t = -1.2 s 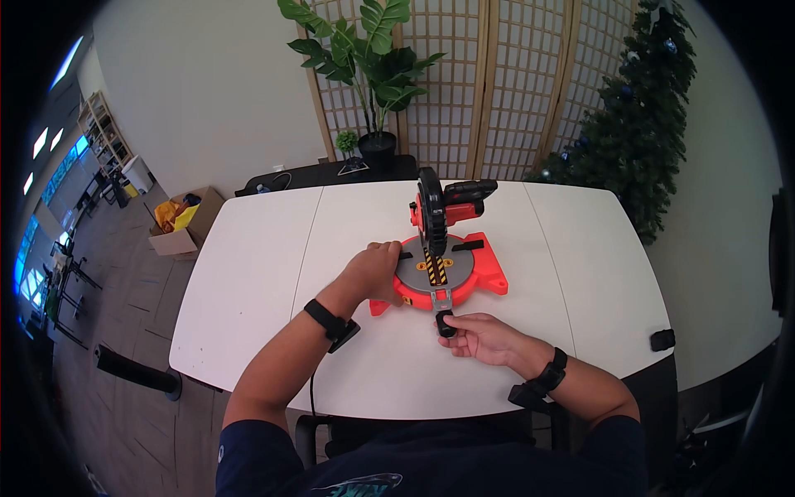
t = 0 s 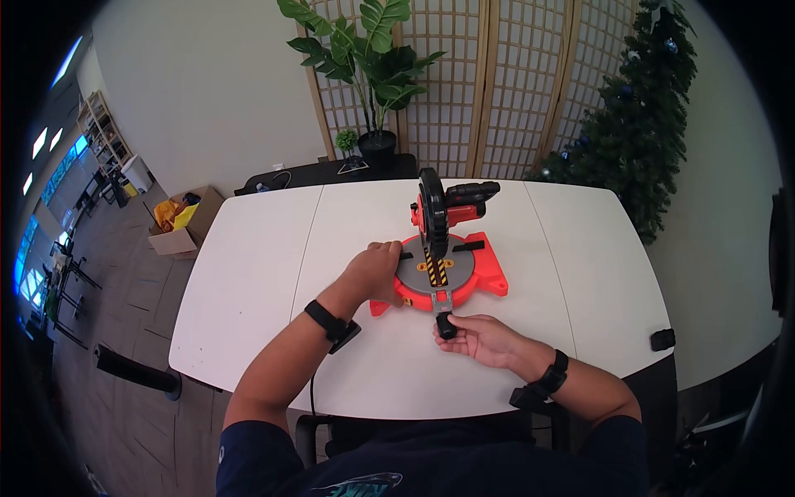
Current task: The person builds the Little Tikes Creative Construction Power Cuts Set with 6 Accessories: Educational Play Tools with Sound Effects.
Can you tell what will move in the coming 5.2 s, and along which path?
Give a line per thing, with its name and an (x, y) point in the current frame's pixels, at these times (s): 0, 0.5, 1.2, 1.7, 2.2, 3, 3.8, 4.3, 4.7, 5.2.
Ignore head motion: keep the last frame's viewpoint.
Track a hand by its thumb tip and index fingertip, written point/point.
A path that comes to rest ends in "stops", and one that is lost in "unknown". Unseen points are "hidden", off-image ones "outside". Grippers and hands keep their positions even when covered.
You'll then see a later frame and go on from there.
orange toy miter saw: (437, 258) (438, 259) (437, 260) (437, 260) (437, 260) (437, 260) (435, 265) (436, 280) (439, 285) (439, 290)
black toy knob: (446, 327) (447, 327) (447, 327) (447, 328) (446, 327) (447, 327) (440, 336) (438, 353) (443, 358) (440, 363)
left hand: (397, 300)/(397, 251) (398, 300)/(396, 252) (397, 302)/(397, 252) (397, 302)/(396, 253) (398, 303)/(396, 253) (397, 303)/(396, 254) (395, 306)/(388, 247) (394, 317)/(391, 260) (397, 324)/(392, 265) (396, 324)/(395, 267)
right hand: (450, 312)/(437, 323) (450, 311)/(439, 322) (453, 312)/(440, 324) (450, 315)/(437, 325) (450, 315)/(439, 324) (489, 267)/(499, 258) (485, 276)/(490, 268) (482, 309)/(494, 274) (487, 313)/(497, 284) (486, 319)/(498, 303)

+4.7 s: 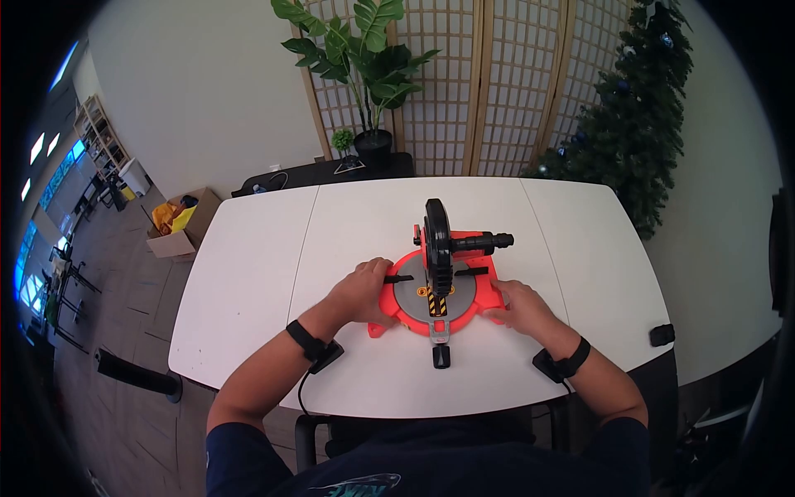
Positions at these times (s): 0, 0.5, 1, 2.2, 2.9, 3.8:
black toy battery pack: (662, 334) (662, 334) (662, 334) (662, 334) (662, 333) (626, 256)
left hand: (394, 323)/(389, 264) (393, 323)/(392, 266) (395, 326)/(387, 260) (214, 314)/(199, 290) (209, 339)/(193, 319) (245, 323)/(231, 295)
right hand: (484, 311)/(494, 282) (483, 317)/(496, 301) (485, 319)/(496, 303) (666, 323)/(657, 304) (664, 346)/(668, 319) (619, 277)/(623, 242)

